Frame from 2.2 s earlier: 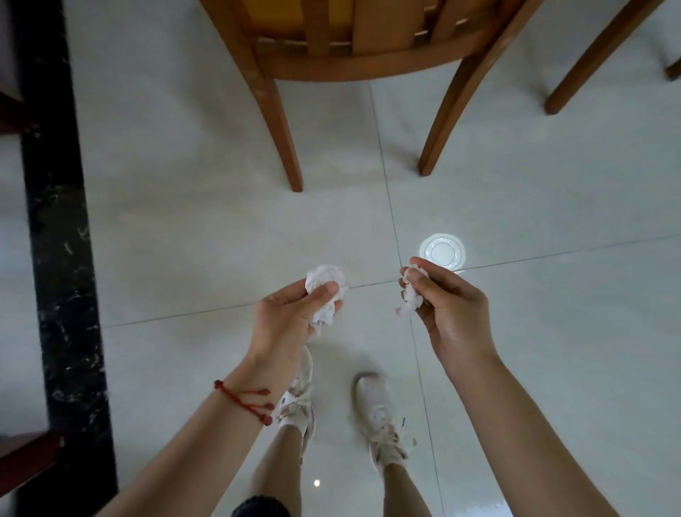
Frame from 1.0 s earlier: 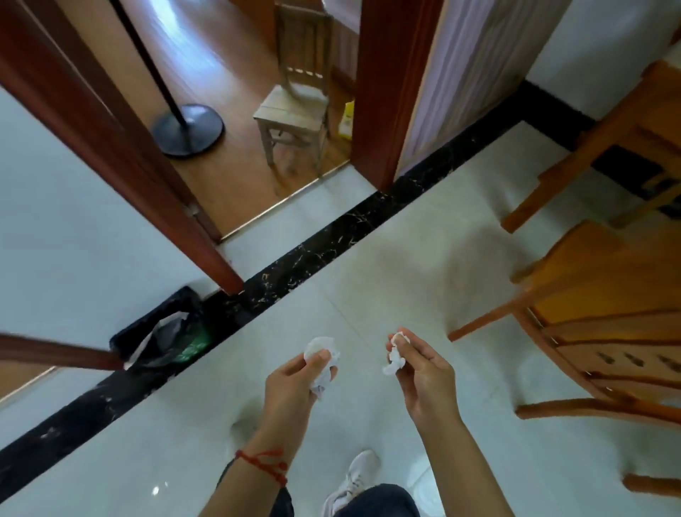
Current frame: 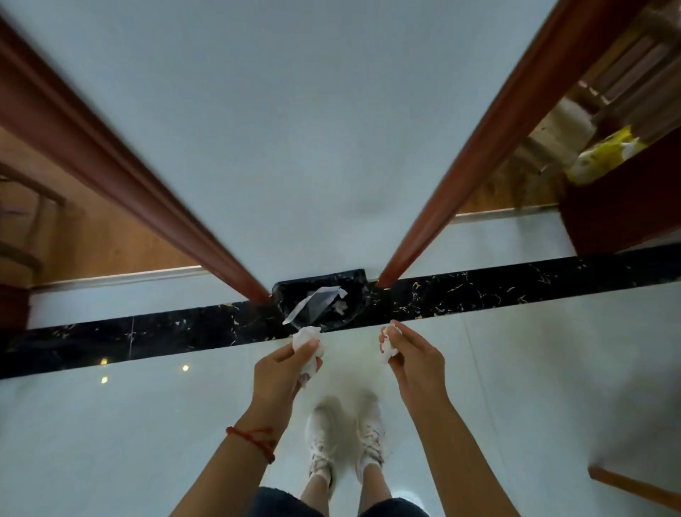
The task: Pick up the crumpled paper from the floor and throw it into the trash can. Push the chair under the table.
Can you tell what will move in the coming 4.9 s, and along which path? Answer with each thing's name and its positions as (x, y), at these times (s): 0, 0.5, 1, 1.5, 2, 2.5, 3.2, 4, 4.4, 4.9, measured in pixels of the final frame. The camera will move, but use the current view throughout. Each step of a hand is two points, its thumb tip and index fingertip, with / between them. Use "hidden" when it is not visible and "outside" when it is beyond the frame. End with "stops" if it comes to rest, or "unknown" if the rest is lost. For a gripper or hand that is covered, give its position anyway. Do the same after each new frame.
larger crumpled white paper: (308, 350) (313, 310) (320, 280) hidden hidden hidden hidden hidden hidden hidden
smaller crumpled white paper: (388, 345) (386, 325) (377, 315) (343, 291) (340, 298) (340, 298) hidden hidden hidden hidden
left hand: (316, 341)/(318, 340) (319, 300)/(318, 308) (309, 287)/(300, 285) (299, 315)/(288, 302) (295, 311)/(283, 293) (325, 291)/(307, 264) (458, 316)/(451, 260) outside unknown
right hand: (386, 332)/(387, 322) (383, 311)/(383, 308) (373, 301)/(374, 300) (345, 277)/(351, 285) (355, 287)/(365, 273) (396, 285)/(408, 258) (587, 386)/(621, 350) unknown

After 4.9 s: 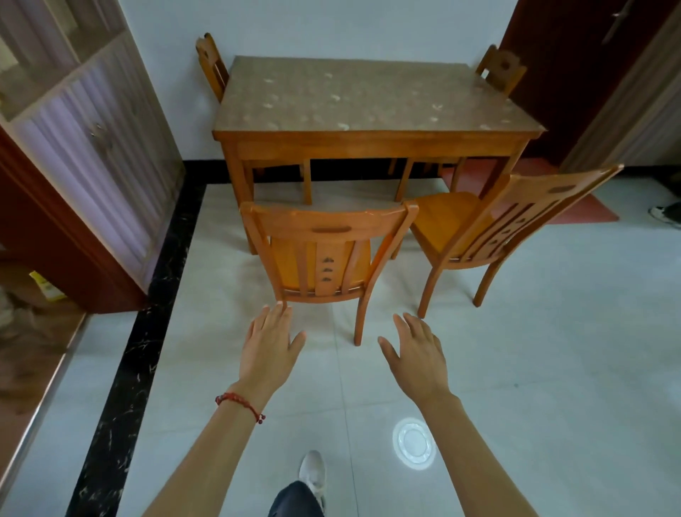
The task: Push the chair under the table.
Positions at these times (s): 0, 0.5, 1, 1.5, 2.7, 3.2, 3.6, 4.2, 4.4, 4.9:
wooden slat-back dining chair: (325, 261) (325, 261) (323, 265) (324, 269) (324, 235) (321, 208) (320, 195) (323, 178) (322, 173) (322, 168)
left hand: (303, 326)/(287, 301) (307, 247)/(291, 232) (297, 206)/(302, 224) (301, 209)/(298, 221) (304, 173)/(304, 183) (300, 142)/(300, 149) (300, 126)/(300, 129) (305, 109)/(305, 108) stops
right hand: (381, 335)/(396, 313) (371, 249)/(382, 243) (371, 211)/(367, 228) (365, 209)/(362, 222) (362, 175)/(360, 183) (351, 146)/(349, 152) (346, 131)/(346, 140) (347, 112)/(347, 124) stops

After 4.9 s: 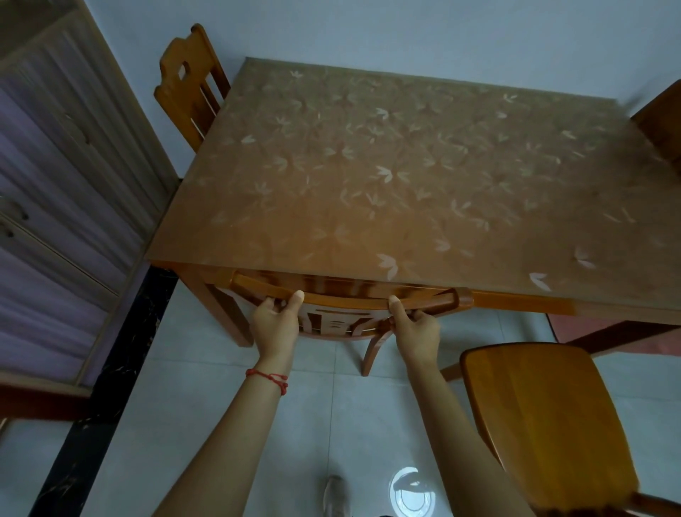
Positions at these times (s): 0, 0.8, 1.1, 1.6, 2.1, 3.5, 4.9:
left hand: (301, 289)/(299, 296) (303, 335)/(283, 310) (312, 393)/(300, 352) outside/(400, 476) outside outside outside
right hand: (393, 297)/(389, 316) (397, 348)/(406, 335) (399, 415)/(429, 382) outside outside unknown

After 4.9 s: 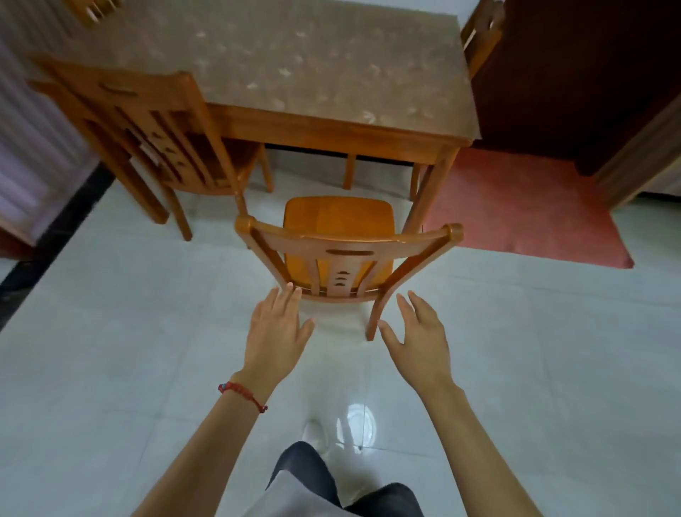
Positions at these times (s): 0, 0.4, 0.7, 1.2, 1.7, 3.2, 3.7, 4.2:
wooden slat-back dining chair: (340, 254) (340, 254) (339, 258) (341, 262) (339, 242) (341, 191) stops
left hand: (311, 314)/(296, 285) (313, 265)/(295, 251) (308, 238)/(309, 247) (311, 227)/(311, 247) (304, 195)/(304, 211) (315, 95)/(314, 104) (316, 93)/(315, 100) (312, 93)/(313, 106)
right hand: (382, 319)/(401, 292) (384, 275)/(402, 260) (394, 247)/(387, 259) (390, 228)/(387, 238) (378, 196)/(375, 211) (368, 101)/(366, 112) (370, 102)/(368, 107) (370, 99)/(367, 114)

